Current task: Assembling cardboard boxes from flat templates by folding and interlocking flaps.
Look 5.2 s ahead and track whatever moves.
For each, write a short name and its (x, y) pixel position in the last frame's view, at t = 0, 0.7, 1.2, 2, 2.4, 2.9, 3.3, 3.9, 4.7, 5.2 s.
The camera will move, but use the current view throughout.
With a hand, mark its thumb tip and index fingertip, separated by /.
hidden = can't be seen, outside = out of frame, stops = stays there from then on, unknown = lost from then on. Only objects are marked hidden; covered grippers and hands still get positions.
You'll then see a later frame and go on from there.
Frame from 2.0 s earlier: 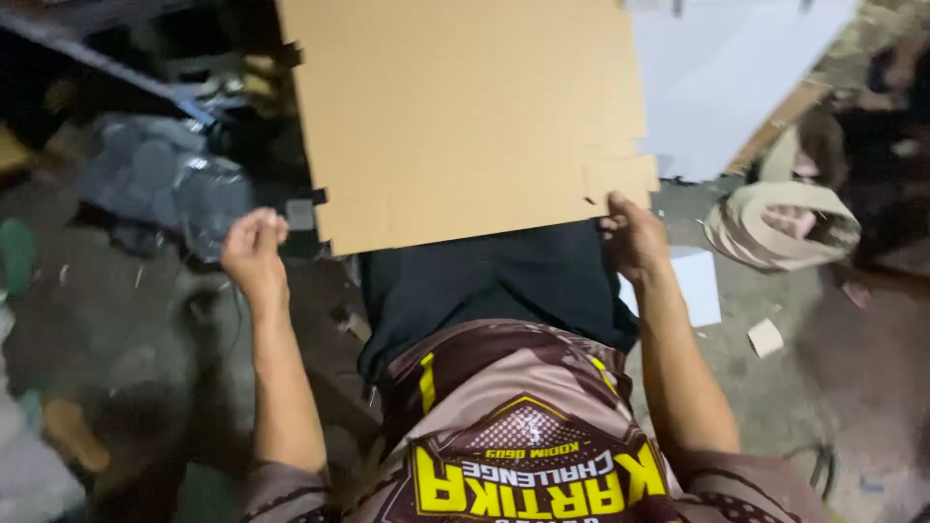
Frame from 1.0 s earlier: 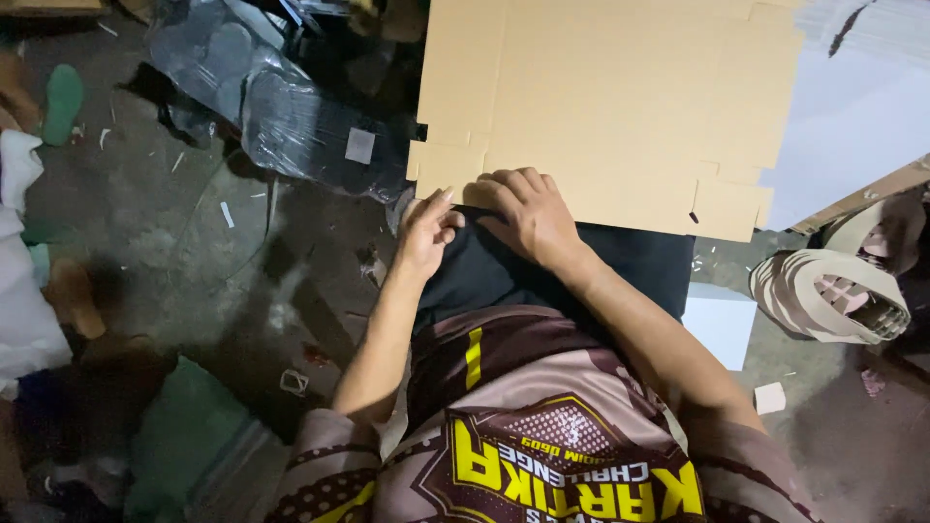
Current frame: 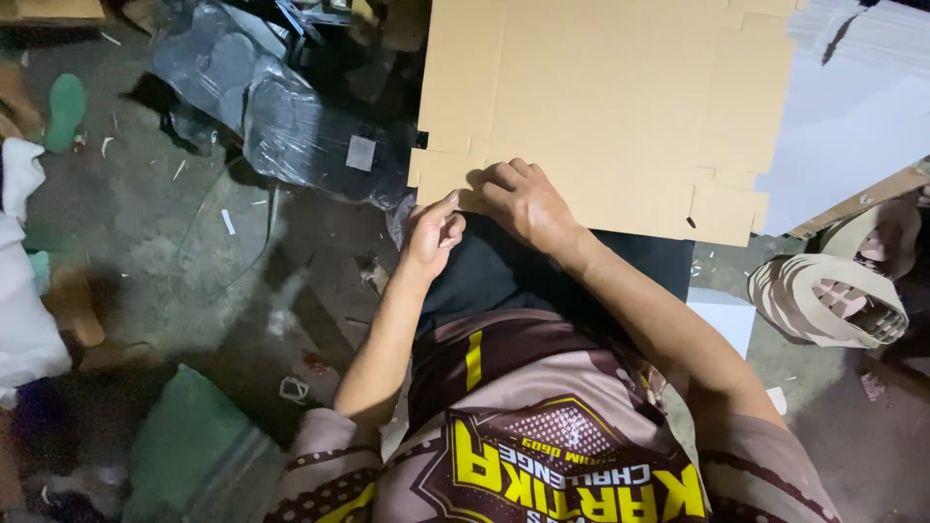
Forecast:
brown and white cardboard box template: (599, 102) (606, 82) (606, 82) (622, 58) (622, 58) (618, 56) (609, 54) (592, 39) (586, 35) (585, 34)
left hand: (458, 194)/(458, 206) (366, 187)/(382, 192) (380, 72)/(397, 80) outside outside outside outside outside outside outside
right hand: (474, 204)/(483, 200) (452, 210)/(458, 215) (493, 186)/(479, 174) outside outside outside (399, 231)/(409, 237) outside (792, 1)/(779, 2) outside

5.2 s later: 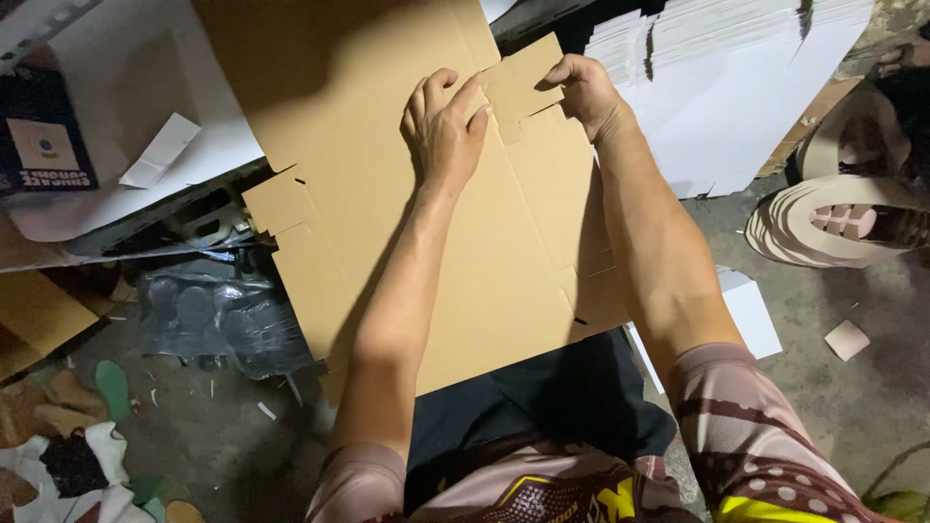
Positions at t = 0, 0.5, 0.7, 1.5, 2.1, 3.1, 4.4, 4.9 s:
brown and white cardboard box template: (414, 174) (414, 173) (413, 175) (433, 213) (439, 231) (455, 278) (445, 249) (446, 253)
left hand: (486, 112)/(484, 83) (490, 94)/(493, 83) (491, 92)/(491, 94) (194, 435)/(187, 453) (462, 391)/(427, 333) (460, 448)/(453, 411) (440, 367)/(400, 303) (437, 357)/(421, 309)
right hand: (554, 75)/(544, 80) (549, 83)/(527, 81) (548, 84)/(520, 82) (738, 219)/(718, 199) (525, 372)/(492, 326) (556, 423)/(525, 382) (446, 426)/(414, 395) (565, 391)/(584, 331)

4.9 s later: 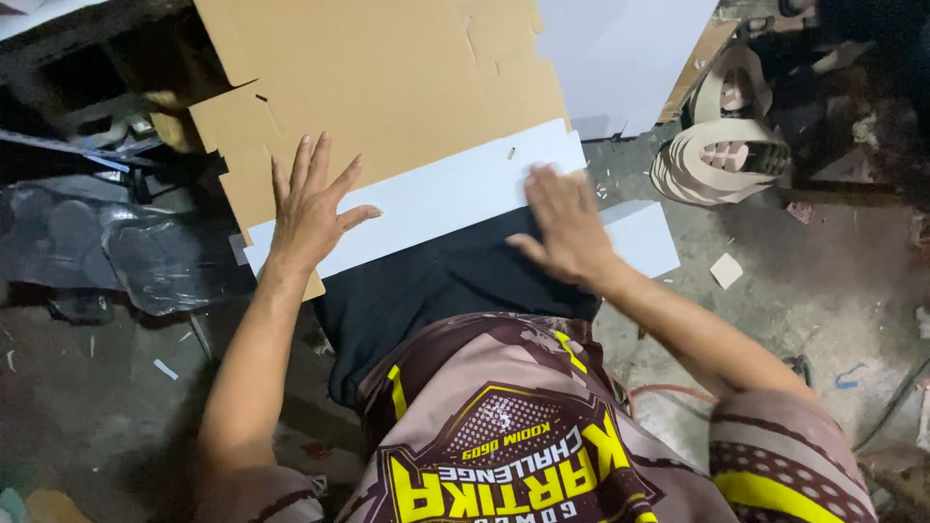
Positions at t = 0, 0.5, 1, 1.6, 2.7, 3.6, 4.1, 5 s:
brown and white cardboard box template: (389, 119) (399, 115) (413, 98) (393, 116) (393, 117) (380, 112) stops
left hand: (382, 207)/(364, 161) (382, 201)/(356, 159) (440, 182)/(393, 143) (314, 198)/(269, 167) (506, 214)/(512, 214) (516, 217)/(508, 205) (523, 211)/(519, 181) (521, 213)/(509, 204)
right hand: (508, 241)/(526, 179) (436, 172)/(444, 120) (439, 171)/(451, 118) (432, 172)/(441, 122) (597, 238)/(613, 203) (537, 175)/(508, 151) (543, 173)/(493, 181) (523, 213)/(522, 202)

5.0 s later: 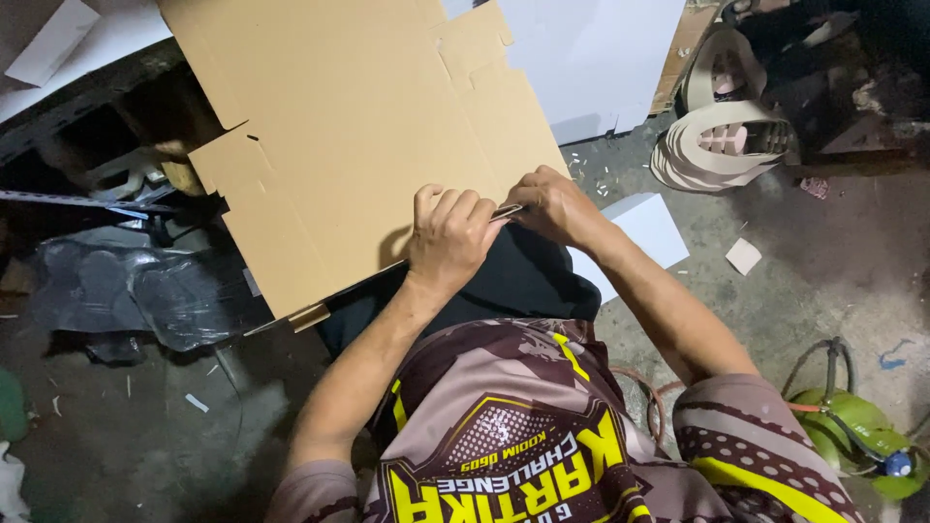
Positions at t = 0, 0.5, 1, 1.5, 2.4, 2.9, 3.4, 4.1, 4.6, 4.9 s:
brown and white cardboard box template: (363, 138) (359, 142) (359, 140) (357, 142) (347, 158) (346, 165) (372, 156) (354, 167) (373, 158) (369, 158)
left hand: (501, 219)/(487, 212) (497, 218)/(490, 222) (496, 222)/(491, 227) (485, 235)/(478, 212) (464, 248)/(453, 241) (413, 264)/(412, 247) (305, 375)/(282, 348) (313, 315)/(306, 278) (337, 315)/(338, 288) (328, 330)/(337, 304)
right hand: (508, 220)/(506, 209) (506, 218)/(504, 211) (512, 218)/(512, 211) (515, 223)/(516, 214) (481, 200)/(470, 180) (435, 259)/(431, 252) (381, 271)/(394, 270) (354, 312)/(356, 305) (370, 301)/(377, 297) (364, 306)/(354, 299)

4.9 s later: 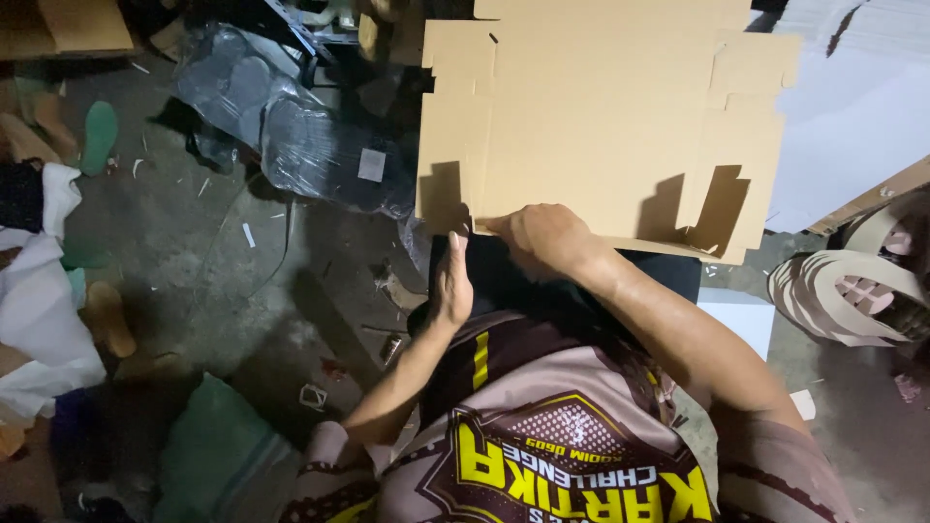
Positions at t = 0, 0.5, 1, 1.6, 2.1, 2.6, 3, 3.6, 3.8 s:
left hand: (453, 249)/(466, 230) (451, 247)/(469, 220) (470, 251)/(481, 232) (469, 201)/(475, 182) (477, 193)/(469, 169) (470, 234)/(468, 215) (472, 219)/(465, 198) (477, 207)/(468, 192) (481, 207)/(473, 183)
right hand: (515, 249)/(503, 237) (513, 246)/(513, 242) (508, 250)/(496, 208) (500, 234)/(501, 227) (508, 240)/(507, 238) (511, 251)/(494, 239) (511, 256)/(499, 246) (705, 212)/(700, 197) (812, 142)/(809, 124)

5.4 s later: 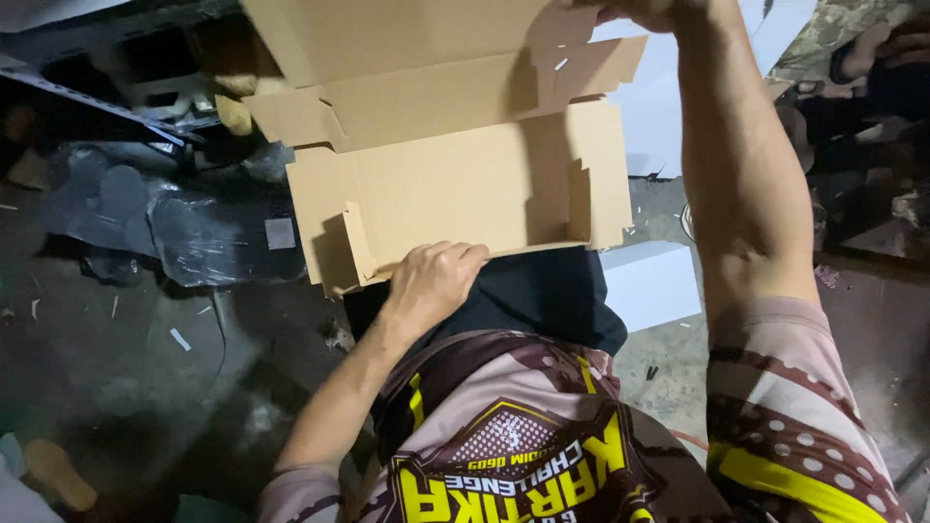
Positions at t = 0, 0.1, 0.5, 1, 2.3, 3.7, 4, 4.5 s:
brown and white cardboard box template: (443, 128) (445, 122) (453, 123) (449, 118) (455, 143) (461, 158) (461, 148) (465, 148)
left hand: (482, 261)/(485, 256) (483, 258)/(479, 258) (488, 261)/(482, 264) (450, 252)/(448, 242) (305, 133)/(300, 159) (340, 82)/(338, 80) stops

